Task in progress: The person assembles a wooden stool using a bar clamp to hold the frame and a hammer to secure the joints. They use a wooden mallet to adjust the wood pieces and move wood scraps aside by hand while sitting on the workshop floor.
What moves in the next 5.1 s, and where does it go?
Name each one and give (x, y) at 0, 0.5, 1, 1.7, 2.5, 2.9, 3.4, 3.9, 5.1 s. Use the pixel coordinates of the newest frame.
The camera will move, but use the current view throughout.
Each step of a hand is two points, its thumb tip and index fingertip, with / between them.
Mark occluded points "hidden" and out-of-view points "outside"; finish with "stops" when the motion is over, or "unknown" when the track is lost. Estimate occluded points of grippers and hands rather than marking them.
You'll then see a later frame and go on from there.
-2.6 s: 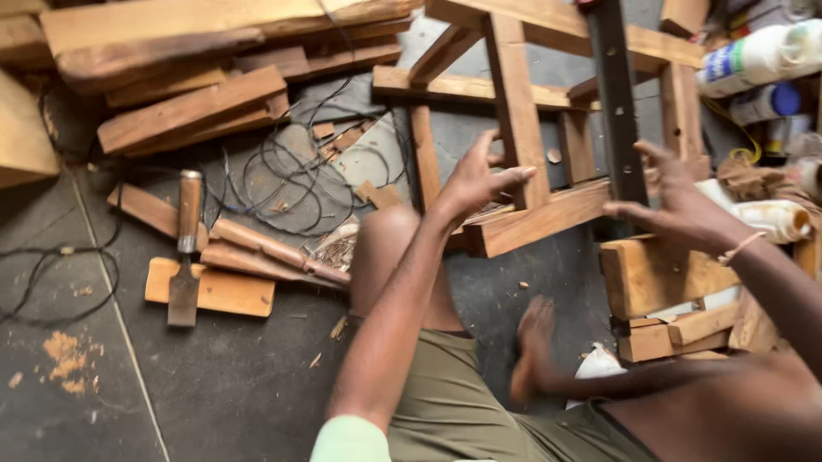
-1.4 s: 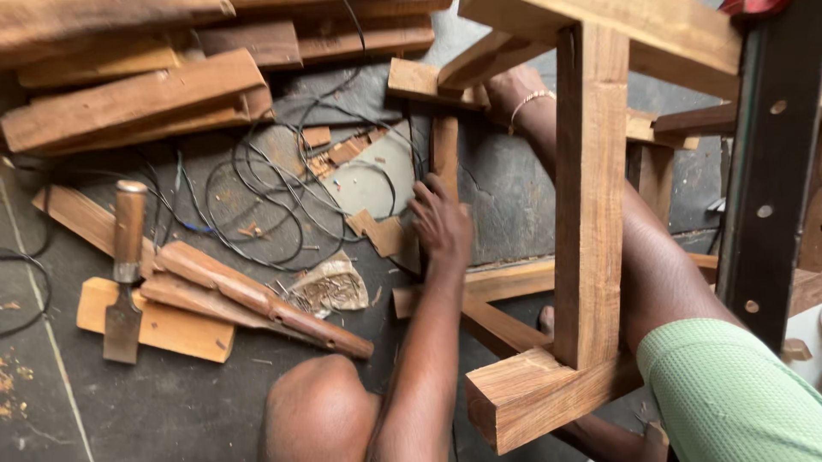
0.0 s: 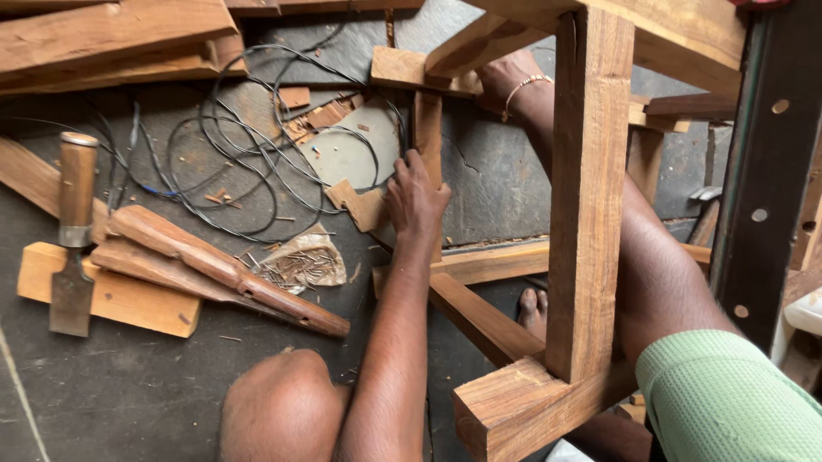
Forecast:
wooden stool frame: (584, 205) (587, 198) (590, 204) (577, 207) (566, 219) (554, 216) (604, 193) (599, 206) (609, 237)
left hand: (445, 190)/(414, 160) (443, 187)/(412, 152) (438, 205)/(411, 181) (385, 276)/(395, 253) (402, 286)/(405, 256) (400, 285)/(402, 256) (513, 294)/(499, 250) (565, 390)/(638, 357) (632, 376)/(716, 337)
right hand: (489, 87)/(484, 69) (488, 76)/(481, 63) (490, 94)/(483, 80) (469, 78)/(467, 71) (486, 90)/(489, 77) (484, 93)/(492, 82) (578, 230)/(590, 228) outside/(628, 449) (568, 327)/(571, 311)

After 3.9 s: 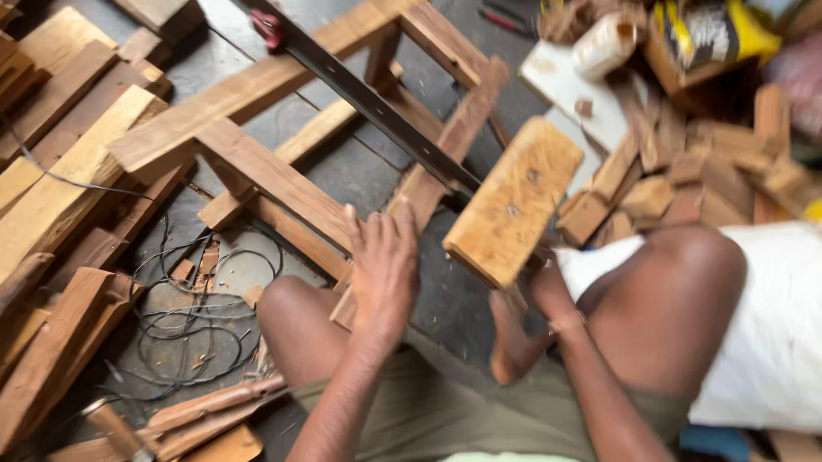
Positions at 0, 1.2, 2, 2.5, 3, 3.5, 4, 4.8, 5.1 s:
wooden stool frame: (334, 148) (338, 157) (303, 158) stops
bar clamp with wooden end block: (411, 144) (411, 144) (400, 151) (397, 148) (389, 156) (387, 157) (388, 151) stops
metal rod: hidden hidden (598, 277) (625, 257) (529, 182) (673, 242) (571, 337) (546, 359) (541, 363)
left hand: (398, 253)/(395, 199) (345, 224)/(332, 174) (427, 202)/(426, 168) (536, 215)/(522, 139) (514, 250)/(519, 172) (519, 223)/(500, 176) (507, 205)/(496, 169) stops
right hand: (505, 252)/(508, 234) (476, 200)/(468, 190) (587, 251)/(577, 233) (616, 294)/(595, 300) (521, 198)/(521, 192) (674, 236)/(666, 239) (629, 442)/(641, 423) outside/(602, 449) outside/(593, 458)

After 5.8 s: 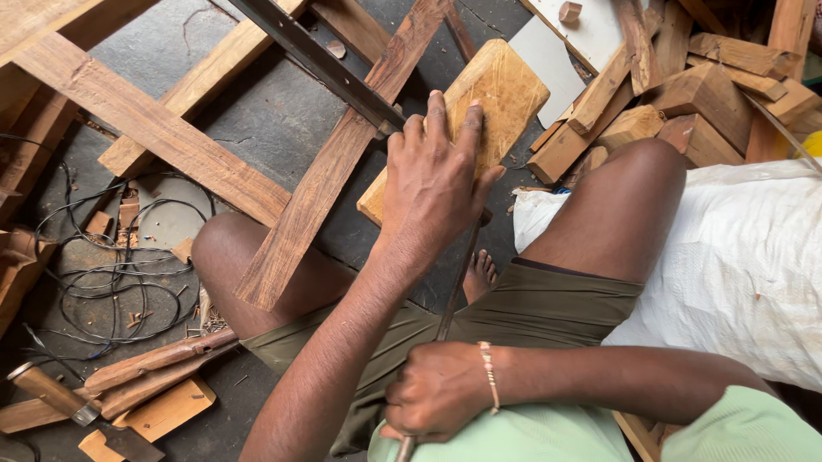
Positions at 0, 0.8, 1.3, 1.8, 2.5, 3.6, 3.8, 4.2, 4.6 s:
bar clamp with wooden end block: (344, 85) (346, 79) (341, 83) (374, 42) (316, 57) (333, 54) (333, 61) (351, 30) (309, 65)
metal rod: (444, 331) (436, 334) (546, 320) hidden hidden outside hidden hidden hidden
claw hammer: (460, 31) (460, 31) (460, 31) (460, 31) (460, 31) (460, 31) (460, 31) (485, 9) (422, 36)
left hand: (494, 173)/(470, 103) (483, 199)/(486, 111) (474, 191)/(494, 128) (501, 125)/(491, 91) (377, 122)/(351, 93) (404, 104)/(385, 88) (413, 116)/(399, 105) (436, 123)/(415, 103) (399, 149)/(368, 149)
right hand: (397, 438)/(423, 413) (404, 398)/(425, 377) (508, 336)/(562, 299) (500, 235)/(476, 222) (418, 110)/(428, 98) outside outside/(505, 10) (468, 75)/(473, 79) (457, 36)/(454, 40)

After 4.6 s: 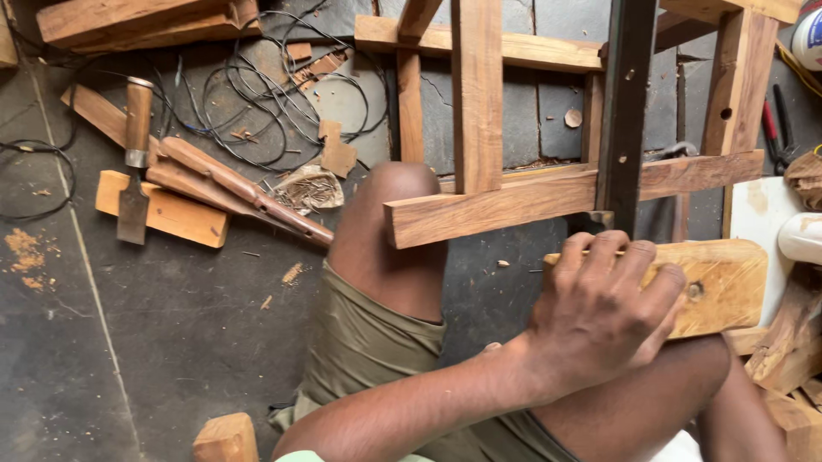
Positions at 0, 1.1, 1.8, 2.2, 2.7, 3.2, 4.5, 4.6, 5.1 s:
wooden stool frame: (546, 103) (546, 103) (546, 103) (546, 103) (546, 103) (576, 120) (577, 129) (574, 127) (573, 123)
bar clamp with wooden end block: (622, 154) (649, 173) stops
claw hammer: (681, 212) (691, 320) (544, 299) (584, 320) (553, 323) (561, 314) (565, 319) (555, 322) (560, 328)
left hand: (675, 306)/(659, 282) (332, 189)/(326, 181) (334, 191)/(333, 184) (341, 172)/(345, 165) (445, 184)/(458, 175) (505, 215)/(514, 203) (505, 223)/(520, 208) (507, 221)/(523, 203) (504, 210)/(514, 174)
right hand: (701, 239)/(692, 237) (560, 396)/(570, 377) (494, 364)/(501, 354) (502, 369)/(510, 359) (499, 395)/(503, 378) (516, 388)/(531, 356) (529, 384)/(550, 354) (526, 385)/(547, 354) (529, 390)/(552, 360)

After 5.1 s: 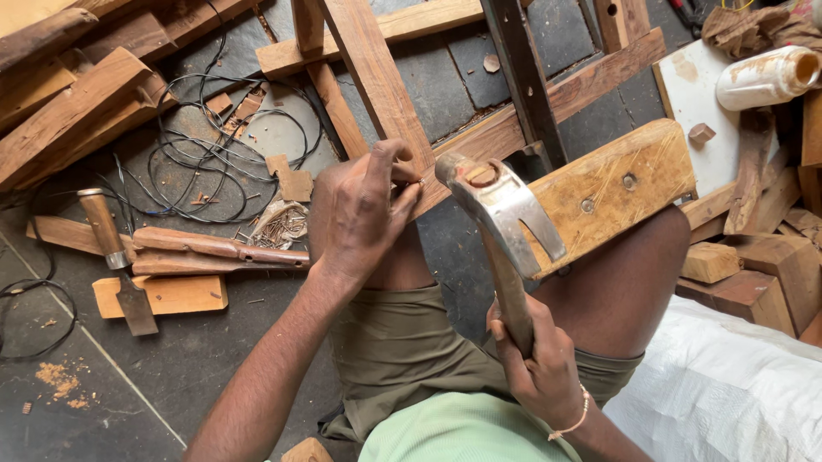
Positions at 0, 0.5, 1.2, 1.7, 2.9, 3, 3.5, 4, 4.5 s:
claw hammer: (503, 263) (512, 246) (533, 270) (608, 289) (492, 252) (503, 250) (512, 258) (509, 254) (495, 256)
small nail: (421, 180) (411, 183) (409, 193) (409, 193) (409, 193) hidden hidden hidden hidden
left hand: (415, 182)/(404, 149) (414, 182)/(394, 162) (373, 178)/(372, 178) (378, 182)/(377, 191) (373, 179)/(372, 194) (373, 181)/(371, 195) (373, 185)/(373, 183) (370, 181)/(369, 198) (369, 179)/(368, 195)
right hand: (496, 326)/(503, 292) (497, 315)/(504, 288) (505, 331)/(513, 303) (509, 331)/(518, 320) (499, 331)/(506, 312) (508, 326)/(515, 307) (512, 328)/(527, 310) (510, 323)/(522, 307) (499, 323)/(508, 306)

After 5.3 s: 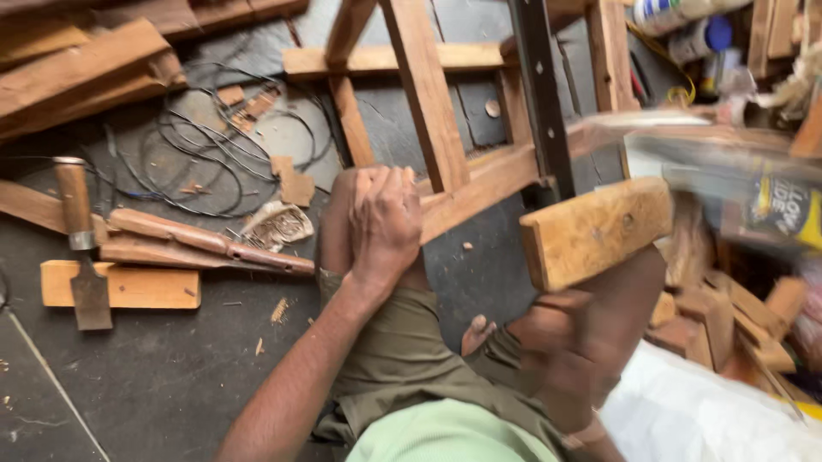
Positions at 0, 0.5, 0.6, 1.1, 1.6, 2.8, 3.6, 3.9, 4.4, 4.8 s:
claw hammer: (629, 231) (571, 248) (706, 316) (516, 261) (517, 252) (535, 272) (553, 262) (566, 262) (522, 259) (571, 247)
small nail: hidden hidden hidden hidden hidden (378, 172) (495, 168) (493, 170) (492, 174) (492, 179)
left hand: (413, 177)/(408, 187) (412, 173)/(405, 191) (410, 173)/(404, 192) (412, 176)/(405, 190) (281, 178)/(282, 179) (383, 185)/(376, 163) (491, 174)/(489, 169) (488, 176)/(483, 174) (486, 179)/(491, 147) (486, 179)/(485, 152)
right hand: (560, 339)/(567, 314) (526, 322)/(532, 307) (578, 359)/(575, 335) (499, 315)/(504, 307) (497, 310)/(505, 317) (509, 326)/(508, 321) (526, 314)/(522, 307) (535, 312)/(532, 304) (521, 316)/(522, 301) (543, 313)/(545, 300)

